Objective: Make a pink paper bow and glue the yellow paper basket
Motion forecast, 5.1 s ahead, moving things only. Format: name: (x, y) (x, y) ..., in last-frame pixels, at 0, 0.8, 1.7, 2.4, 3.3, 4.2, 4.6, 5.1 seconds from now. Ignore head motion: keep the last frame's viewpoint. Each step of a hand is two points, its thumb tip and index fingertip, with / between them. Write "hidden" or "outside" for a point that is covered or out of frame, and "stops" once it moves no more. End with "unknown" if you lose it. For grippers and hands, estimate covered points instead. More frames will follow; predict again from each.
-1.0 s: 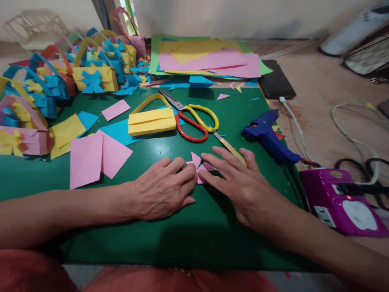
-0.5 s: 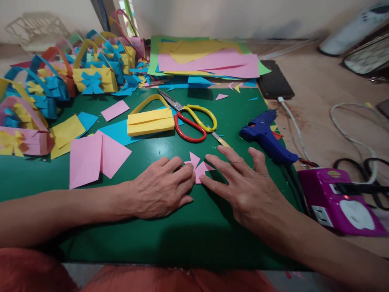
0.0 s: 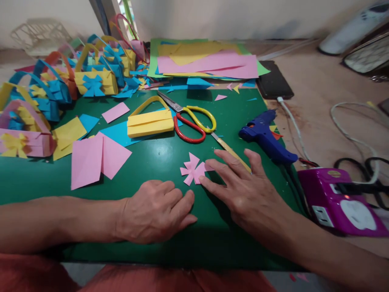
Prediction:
left hand: (196, 213)/(194, 193) (197, 200)/(194, 182) (199, 206)/(197, 182) (198, 206)/(197, 180) (196, 204)/(196, 181) (200, 206)/(196, 181) (199, 207)/(197, 180) (197, 204)/(197, 180)
right hand: (218, 183)/(202, 178) (223, 180)/(202, 179) (214, 183)/(201, 178) (210, 182)/(203, 179) (214, 183)/(203, 180) (215, 181)/(208, 182) (213, 169)/(204, 173) (215, 180)/(204, 175)

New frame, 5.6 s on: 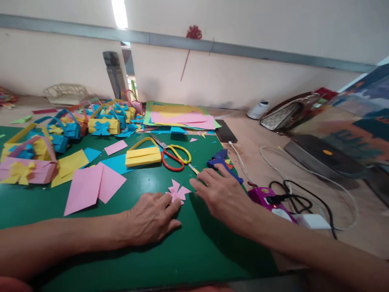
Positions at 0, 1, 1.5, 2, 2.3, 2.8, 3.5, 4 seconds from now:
blue hot glue gun: (221, 161) (216, 173) (211, 183) (207, 189) (205, 189) (206, 188) (206, 178) (202, 183)

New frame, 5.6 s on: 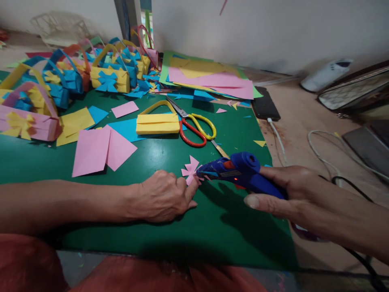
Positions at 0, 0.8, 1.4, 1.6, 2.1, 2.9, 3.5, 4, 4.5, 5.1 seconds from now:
right hand: (242, 194)/(259, 201) (239, 196)/(256, 202) (236, 196)/(255, 202) (235, 195)/(255, 201) (236, 193)/(248, 197) (235, 196)/(254, 203) (239, 196)/(256, 204) (238, 195)/(258, 204) (237, 196)/(253, 206) (237, 196)/(255, 204)

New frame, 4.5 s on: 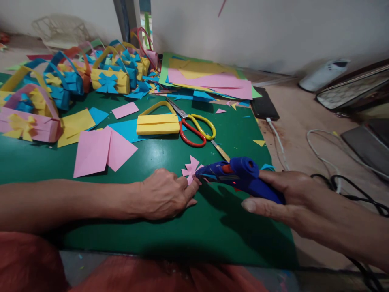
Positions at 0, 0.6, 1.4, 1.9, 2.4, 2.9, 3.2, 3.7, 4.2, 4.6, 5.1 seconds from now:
blue hot glue gun: (241, 175) (241, 172) (239, 174) (239, 173) (239, 171) (238, 172) (243, 173) (252, 172) (242, 179) stops
right hand: (238, 196)/(253, 205) (237, 196)/(255, 204) (235, 195)/(252, 202) (237, 196)/(261, 204) (234, 194)/(247, 200) (234, 193)/(252, 202) (238, 195)/(258, 204) (243, 194)/(256, 200) (236, 198)/(251, 207) (236, 198)/(242, 202) (239, 200)/(230, 189)

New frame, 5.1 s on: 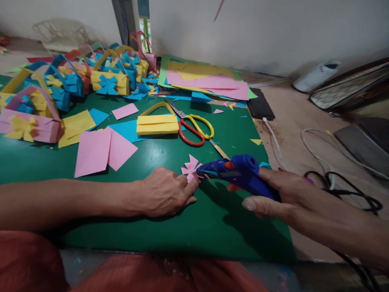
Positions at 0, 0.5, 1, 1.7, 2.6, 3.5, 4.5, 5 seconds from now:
blue hot glue gun: (240, 173) (240, 173) (239, 172) (238, 170) (238, 174) (243, 128) (245, 137) (246, 142)
left hand: (193, 198)/(195, 179) (193, 197)/(196, 178) (193, 198)/(195, 179) (193, 197)/(196, 178) (193, 198)/(196, 179) (181, 190)/(189, 184) (181, 185)/(188, 179) (184, 193)/(191, 185)
right hand: (237, 195)/(228, 185) (235, 192)/(237, 192) (234, 193)/(235, 192) (232, 190)/(235, 191) (235, 191)/(236, 192) (258, 139)/(251, 121) (223, 143)/(220, 140) (191, 166)/(185, 162)

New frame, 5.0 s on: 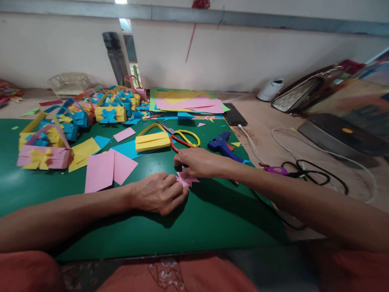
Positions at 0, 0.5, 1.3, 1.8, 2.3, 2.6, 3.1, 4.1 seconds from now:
pink paper bow: (185, 180) (188, 185) (183, 193) (179, 159) (188, 170) (188, 170) (187, 175) (185, 174)
left hand: (182, 194)/(186, 188) (184, 193)/(184, 188) (175, 170)/(179, 169) (182, 160)/(179, 170) (192, 173)/(188, 184) (193, 168)/(189, 180) (194, 169)/(185, 183) (190, 165)/(186, 178)
right hand: (185, 172)/(179, 170) (184, 178)/(178, 173) (194, 186)/(196, 189) (185, 166)/(189, 169) (190, 162)/(189, 165) (192, 162)/(191, 165) (192, 164)/(191, 169) (195, 168)/(189, 168)

